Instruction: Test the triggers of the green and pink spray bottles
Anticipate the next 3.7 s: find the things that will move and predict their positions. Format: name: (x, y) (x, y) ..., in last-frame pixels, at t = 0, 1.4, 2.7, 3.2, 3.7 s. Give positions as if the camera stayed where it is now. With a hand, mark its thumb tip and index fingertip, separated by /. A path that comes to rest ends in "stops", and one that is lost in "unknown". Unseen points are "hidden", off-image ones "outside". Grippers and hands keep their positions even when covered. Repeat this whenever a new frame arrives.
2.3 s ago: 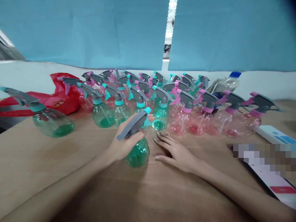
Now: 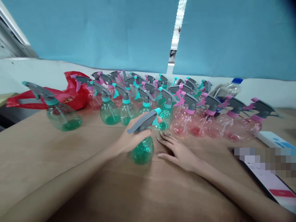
green spray bottle with grey head: (61, 113) (61, 113) (61, 118) (51, 123) hidden
green spray bottle with grey head: (142, 143) (82, 129) (83, 117) stops
green spray bottle with grey head: (109, 109) (109, 109) (107, 116) (106, 118) (107, 122)
left hand: (152, 131)/(160, 122) (83, 129)/(77, 119) (67, 112)/(51, 109) (59, 121)/(53, 112) unknown
right hand: (160, 158)/(157, 139) (100, 104)/(102, 95) (94, 102)/(107, 102) (92, 113)/(103, 106) (91, 121)/(102, 109)

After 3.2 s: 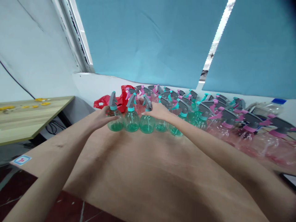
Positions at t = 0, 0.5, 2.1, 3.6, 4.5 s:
green spray bottle with grey head: (115, 118) hidden (132, 111) stops
green spray bottle with grey head: (148, 120) (148, 123) hidden (187, 153) (183, 145)
right hand: (143, 114)/(148, 109) (142, 120)/(148, 111) (193, 148)/(187, 144) stops

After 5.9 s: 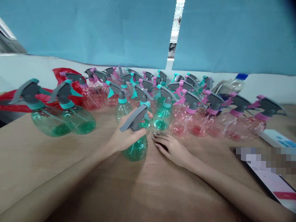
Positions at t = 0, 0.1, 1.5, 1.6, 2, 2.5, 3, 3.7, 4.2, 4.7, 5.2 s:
left hand: (142, 129)/(151, 117) (142, 129)/(151, 115) (144, 130)/(151, 120) (144, 130)/(151, 121) (144, 130)/(148, 123) (144, 129)/(153, 115) (145, 129)/(155, 112) (145, 130)/(154, 116) (144, 129)/(150, 123) (144, 129)/(150, 120) (143, 129)/(150, 114)

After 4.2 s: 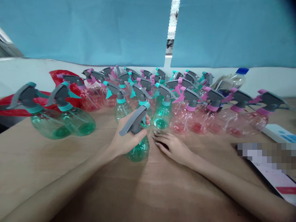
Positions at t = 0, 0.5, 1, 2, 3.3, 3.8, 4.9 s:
green spray bottle with grey head: (137, 141) (137, 140) (138, 140) (138, 141) (139, 141) (121, 146) (95, 126)
left hand: (143, 129)/(149, 123) (144, 128)/(149, 119) (142, 129)/(149, 114) (142, 130)/(147, 117) (151, 129)/(149, 113) (130, 136)/(127, 112) (95, 118)/(91, 115)
right hand: (158, 144)/(151, 139) (158, 144)/(151, 139) (158, 144)/(152, 139) (158, 145)/(151, 139) (153, 154)/(149, 135) (114, 172)/(125, 136) (119, 118)/(127, 107)

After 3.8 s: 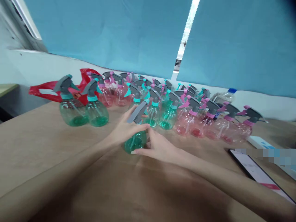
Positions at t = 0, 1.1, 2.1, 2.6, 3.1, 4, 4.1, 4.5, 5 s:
green spray bottle with grey head: (136, 136) (113, 117) (117, 112) stops
green spray bottle with grey head: (136, 104) (136, 104) (136, 114) (137, 123) (141, 142) (153, 134) (154, 134) stops
left hand: (149, 125)/(146, 107) (118, 109)/(114, 107) (121, 103)/(117, 98) (115, 109)/(107, 95) (159, 127)/(151, 112) unknown
right hand: (133, 153)/(139, 127) (135, 113)/(141, 105) (127, 112)/(138, 103) (124, 123)/(140, 110) (131, 157)/(145, 132) (169, 149)/(167, 137) stops

